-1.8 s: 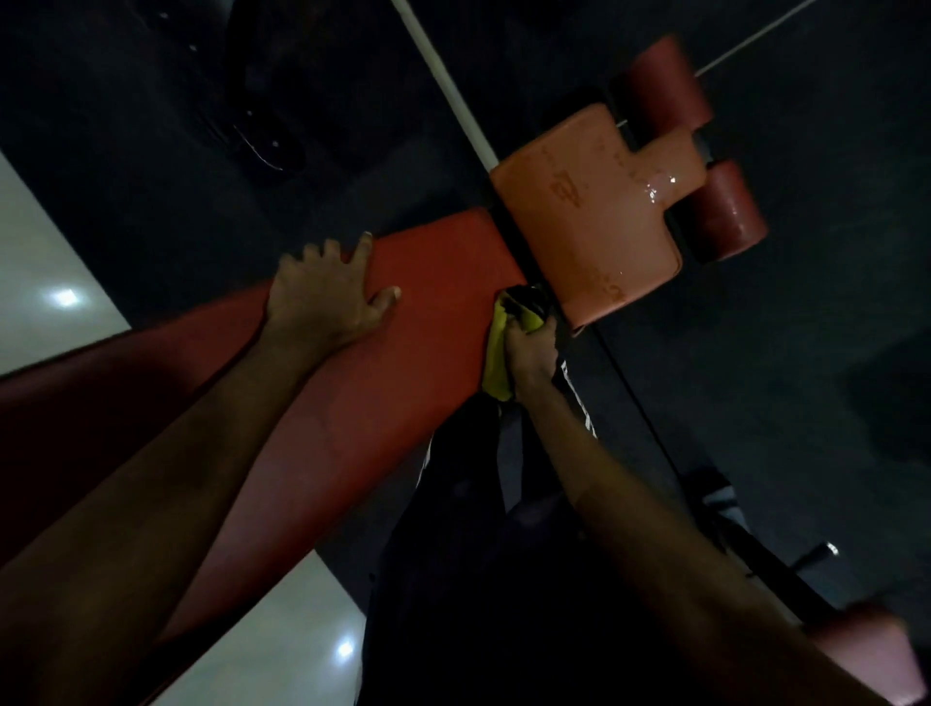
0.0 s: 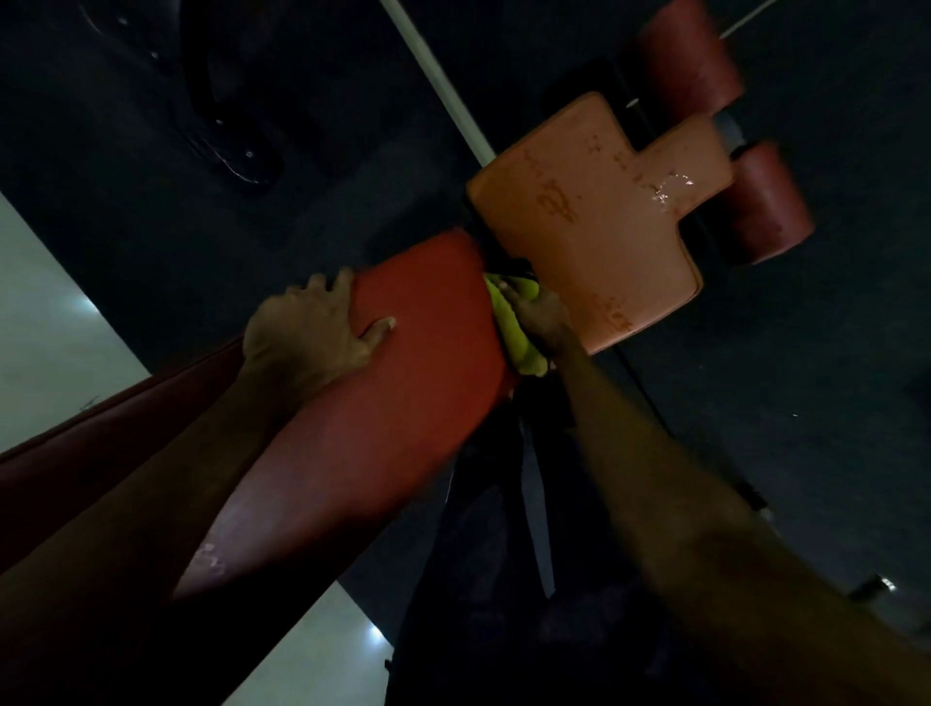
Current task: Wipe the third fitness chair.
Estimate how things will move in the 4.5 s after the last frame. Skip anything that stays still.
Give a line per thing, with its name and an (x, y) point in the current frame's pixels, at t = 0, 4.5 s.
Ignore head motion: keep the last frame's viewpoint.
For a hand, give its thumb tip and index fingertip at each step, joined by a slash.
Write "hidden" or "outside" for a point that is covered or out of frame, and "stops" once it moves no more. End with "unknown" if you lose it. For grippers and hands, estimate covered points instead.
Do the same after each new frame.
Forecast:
yellow and black cleaning cloth: (515, 323) (535, 219)
left hand: (390, 319)/(341, 271) (572, 281)/(532, 297)
right hand: (504, 294)/(513, 298) (527, 243)/(497, 211)

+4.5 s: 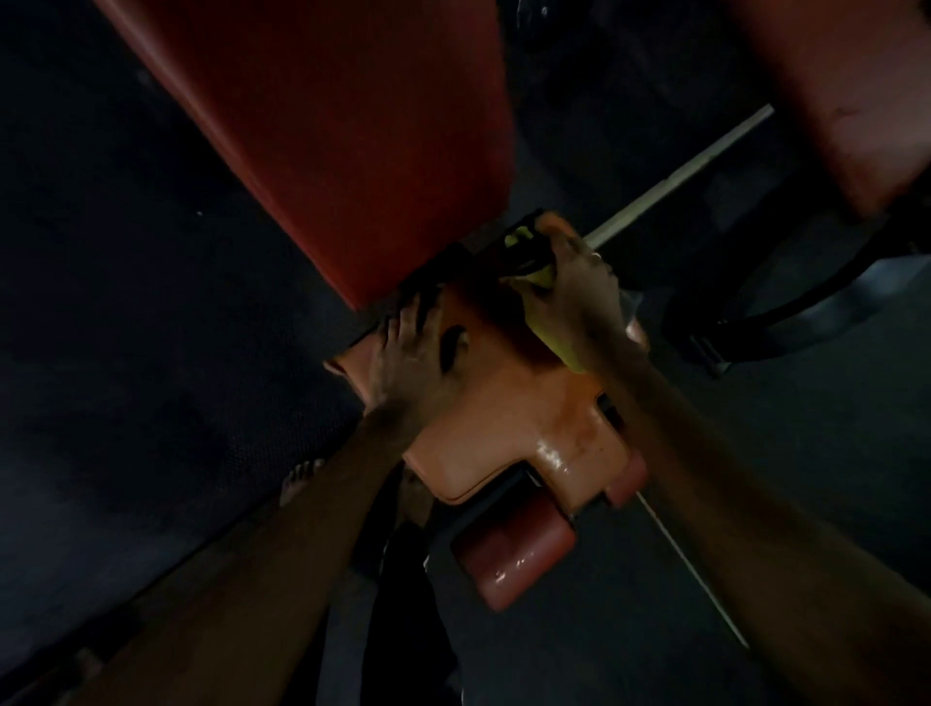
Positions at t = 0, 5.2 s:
yellow and black cleaning cloth: (535, 284) (565, 454)
left hand: (458, 341)/(431, 295) (433, 406)/(365, 334)
right hand: (510, 273)/(542, 239) (568, 497)/(588, 447)

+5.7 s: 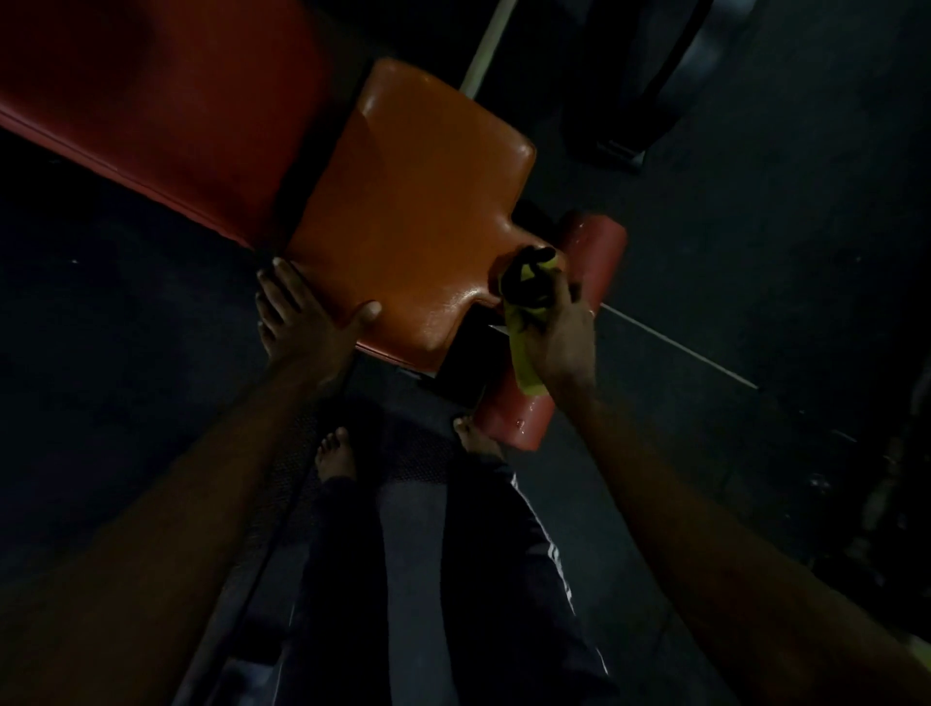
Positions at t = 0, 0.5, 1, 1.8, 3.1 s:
yellow and black cleaning cloth: (535, 339) (567, 398) (630, 431) (541, 399) (554, 398)

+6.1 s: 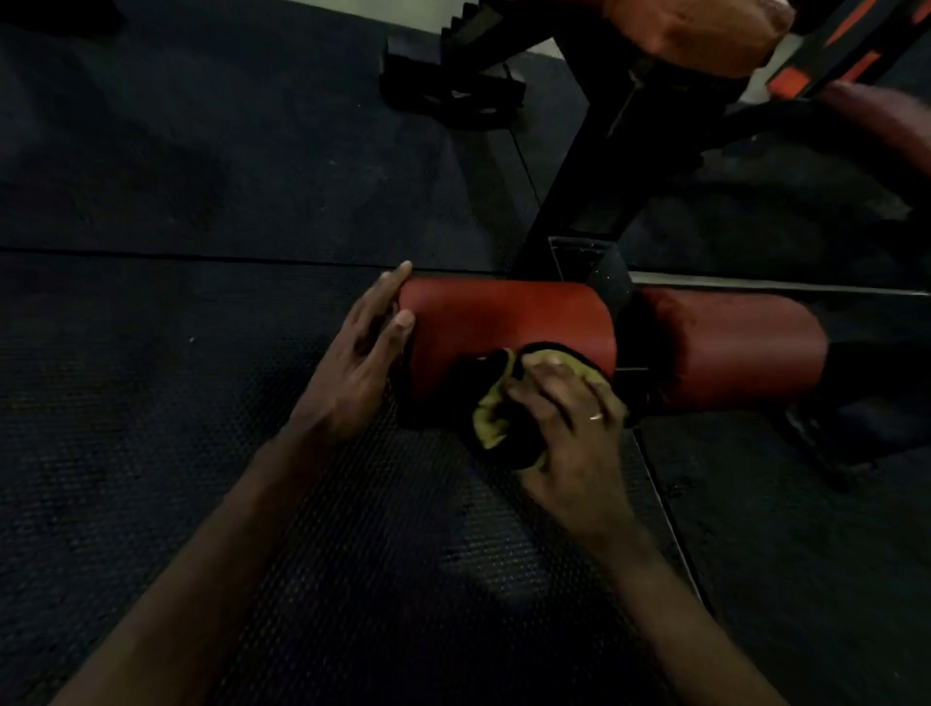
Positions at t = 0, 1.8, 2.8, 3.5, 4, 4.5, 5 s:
yellow and black cleaning cloth: (521, 400) (485, 422) (748, 337) (748, 314) (788, 328) (769, 351) (761, 358)
left hand: (400, 309)/(404, 258) (462, 318)/(461, 277) (674, 338)/(668, 275) (677, 316)/(657, 282) (670, 319)/(665, 290) (646, 321)/(666, 283) (654, 320)/(662, 285)
right hand: (515, 435)/(521, 377) (662, 402)/(647, 349) (734, 321)/(764, 279) (754, 279)/(772, 267) (797, 301)/(810, 281) (796, 325)/(799, 302) (768, 357)/(805, 320)

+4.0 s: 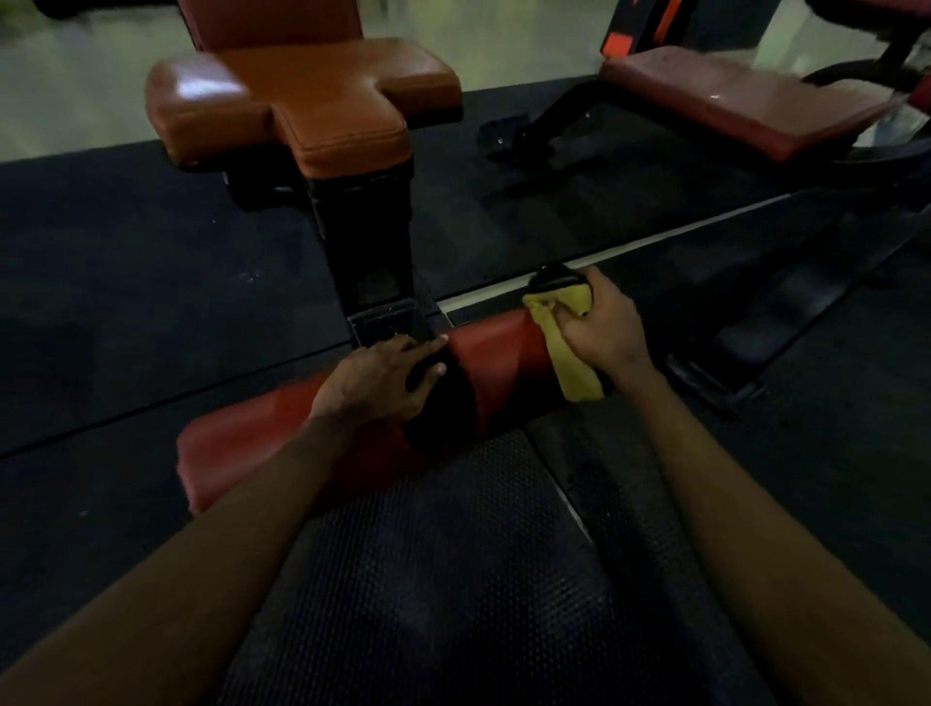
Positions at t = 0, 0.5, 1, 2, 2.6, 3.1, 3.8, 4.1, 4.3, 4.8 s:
yellow and black cleaning cloth: (561, 329) (535, 363) (541, 366) (536, 422) (530, 314) (480, 336) (538, 385) (535, 401) (555, 405) (511, 438)
left hand: (442, 367)/(444, 335) (432, 371)/(443, 329) (434, 369)/(443, 332) (458, 384)/(440, 324) (444, 366)/(426, 360) (408, 373)/(394, 354) (438, 384)/(449, 335) (430, 382)/(449, 332) (425, 383)/(444, 332) (425, 385)/(440, 329)
right hand: (554, 307)/(566, 282) (537, 339)/(552, 309) (543, 365)/(566, 320) (557, 400)/(581, 415) (512, 286)/(544, 276) (453, 314)/(478, 291) (540, 371)/(576, 362) (534, 402)/(573, 378) (577, 388)/(589, 390) (538, 410)/(528, 407)

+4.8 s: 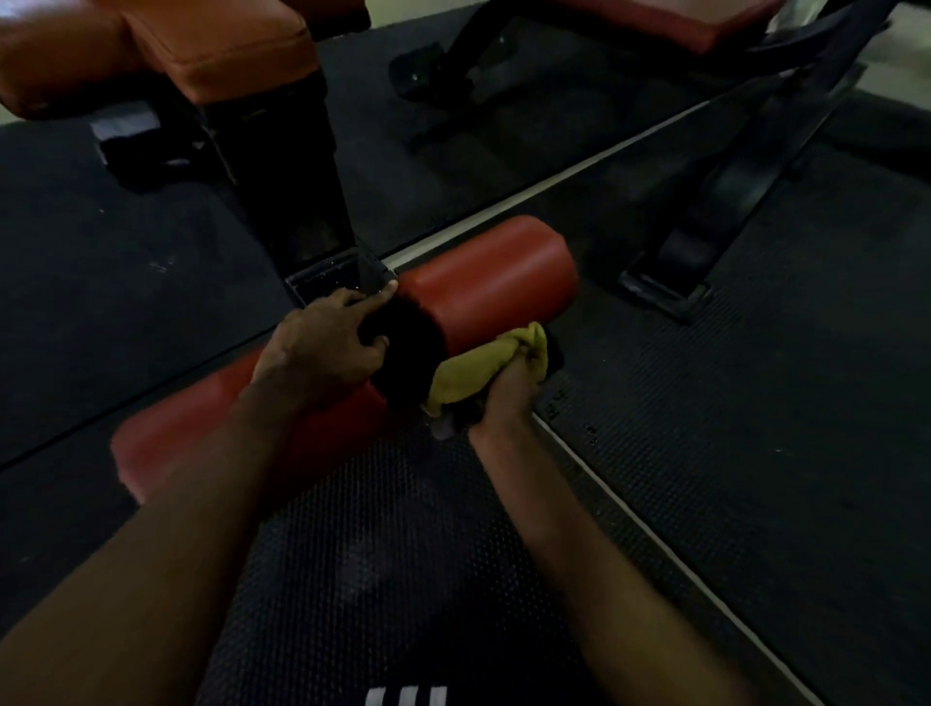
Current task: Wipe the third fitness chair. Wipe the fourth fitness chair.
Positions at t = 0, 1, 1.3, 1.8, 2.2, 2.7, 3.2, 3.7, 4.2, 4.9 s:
yellow and black cleaning cloth: (487, 374) (473, 289) (492, 234) hidden hidden hidden hidden outside outside outside
left hand: (387, 334)/(391, 271) (390, 338)/(373, 287) (380, 270)/(361, 215) unknown
right hand: (510, 339)/(498, 339) (460, 293)/(492, 258) (486, 217)/(506, 167) unknown

